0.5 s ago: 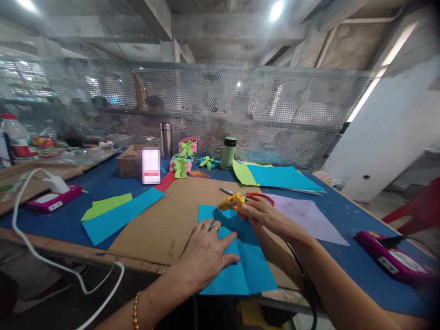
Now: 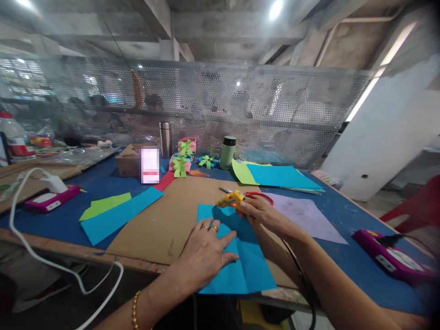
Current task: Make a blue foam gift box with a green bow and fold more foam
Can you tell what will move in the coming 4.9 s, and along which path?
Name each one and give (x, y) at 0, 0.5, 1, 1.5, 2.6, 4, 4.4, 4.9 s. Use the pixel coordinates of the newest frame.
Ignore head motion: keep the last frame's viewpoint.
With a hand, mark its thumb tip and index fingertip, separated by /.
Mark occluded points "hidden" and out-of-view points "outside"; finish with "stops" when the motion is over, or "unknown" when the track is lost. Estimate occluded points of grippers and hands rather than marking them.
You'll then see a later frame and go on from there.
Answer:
yellow hot glue gun: (237, 200) (238, 200) (238, 201) (289, 202) (298, 225) stops
creased blue foam sheet: (238, 249) (238, 250) (238, 250) (237, 249) (216, 249) stops
left hand: (239, 257)/(236, 232) (238, 257)/(236, 232) (238, 256)/(236, 232) (237, 255)/(236, 232) (207, 230)/(213, 230) (216, 209)/(217, 210) stops
right hand: (238, 203)/(240, 216) (239, 204)/(238, 214) (240, 204)/(239, 215) (290, 209)/(290, 214) (218, 226)/(215, 226) (231, 223)/(222, 226) (238, 221)/(227, 223) (254, 207)/(243, 203)

